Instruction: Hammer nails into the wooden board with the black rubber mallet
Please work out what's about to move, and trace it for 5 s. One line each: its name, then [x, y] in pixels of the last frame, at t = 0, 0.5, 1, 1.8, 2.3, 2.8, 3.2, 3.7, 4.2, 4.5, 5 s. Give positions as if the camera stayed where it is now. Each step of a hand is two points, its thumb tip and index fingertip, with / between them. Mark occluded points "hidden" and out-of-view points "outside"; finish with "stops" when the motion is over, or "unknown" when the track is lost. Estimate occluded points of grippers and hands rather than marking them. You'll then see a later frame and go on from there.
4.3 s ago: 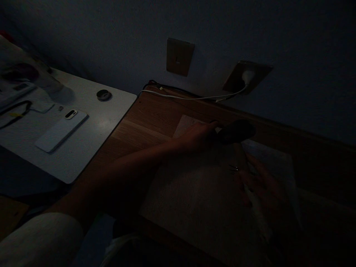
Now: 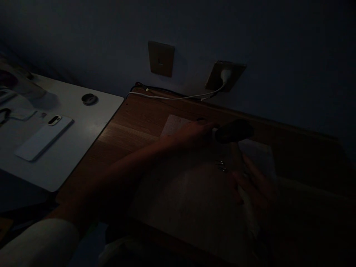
black rubber mallet: [238, 163] [236, 164] [234, 165] hidden hidden hidden [252, 166] [257, 170] [250, 171] stops
left hand: [208, 137]/[218, 129] [208, 137]/[220, 126] [208, 136]/[220, 129] [216, 147]/[226, 137] [222, 158]/[222, 160] [218, 141]/[222, 144] [218, 142]/[222, 144] [217, 141]/[226, 134] [219, 141]/[228, 132] stops

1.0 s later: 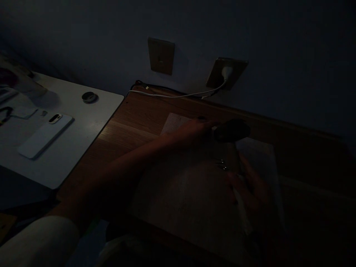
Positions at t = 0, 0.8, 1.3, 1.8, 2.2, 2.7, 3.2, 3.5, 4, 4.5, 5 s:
black rubber mallet: [234, 163] hidden hidden hidden [253, 165] [257, 168] [250, 170] [250, 170] [248, 170] [246, 171] [244, 171]
left hand: [208, 135]/[221, 127] [216, 145]/[226, 135] [222, 156]/[222, 158] [219, 140]/[222, 143] [218, 141]/[222, 143] [218, 140]/[227, 133] [219, 139]/[229, 131] [220, 140]/[229, 131] [217, 141]/[228, 129] stops

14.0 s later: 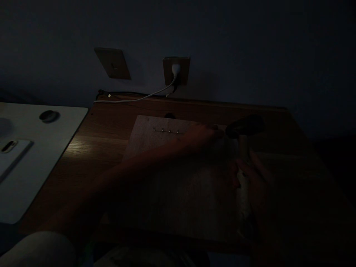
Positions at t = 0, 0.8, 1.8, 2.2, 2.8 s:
black rubber mallet: [243, 160] [241, 159] [238, 159] [232, 161] [239, 161]
small metal nail: [223, 133] [223, 130] [221, 129] [217, 129] hidden
left hand: [214, 137]/[220, 140] [214, 138]/[221, 132] [215, 138]/[222, 126] [216, 141]/[221, 125] [218, 143]/[229, 119]
right hand: [234, 155]/[235, 161] [232, 156]/[231, 153] [231, 159]/[234, 149] [225, 161]/[234, 149] [238, 156]/[254, 140]

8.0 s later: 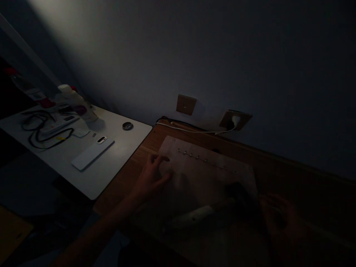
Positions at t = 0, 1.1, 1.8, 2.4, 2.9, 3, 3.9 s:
wooden board: [203, 194] [165, 180] [200, 203] [209, 215] stops
left hand: [171, 171]/[168, 162] [142, 150]/[140, 144] [163, 180]/[165, 167] [191, 163]/[200, 160] [191, 160]/[192, 165] [193, 159]/[194, 163] [198, 161]/[203, 164]
right hand: [259, 199]/[264, 195] [208, 195]/[208, 187] [263, 214]/[259, 208] [250, 180]/[251, 185] [242, 183]/[241, 184] [240, 180]/[241, 183] [232, 174]/[232, 179]

